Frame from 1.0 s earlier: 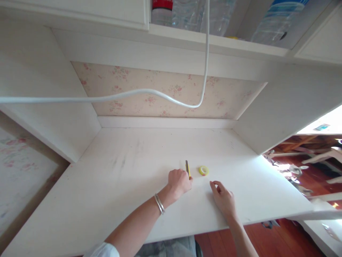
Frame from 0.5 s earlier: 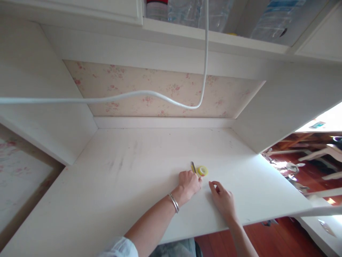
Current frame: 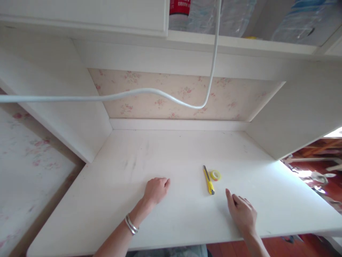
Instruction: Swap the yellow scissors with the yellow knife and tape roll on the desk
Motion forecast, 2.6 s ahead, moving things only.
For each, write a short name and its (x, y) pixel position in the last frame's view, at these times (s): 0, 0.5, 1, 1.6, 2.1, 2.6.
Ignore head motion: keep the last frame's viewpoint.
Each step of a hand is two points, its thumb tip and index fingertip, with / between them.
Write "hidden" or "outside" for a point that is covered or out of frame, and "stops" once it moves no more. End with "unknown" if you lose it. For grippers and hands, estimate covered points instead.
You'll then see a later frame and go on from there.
left hand: (171, 180)/(167, 188) (166, 188)/(163, 194) (163, 191)/(164, 195) stops
right hand: (226, 193)/(232, 207) (175, 183)/(182, 196) (165, 188)/(169, 200) stops

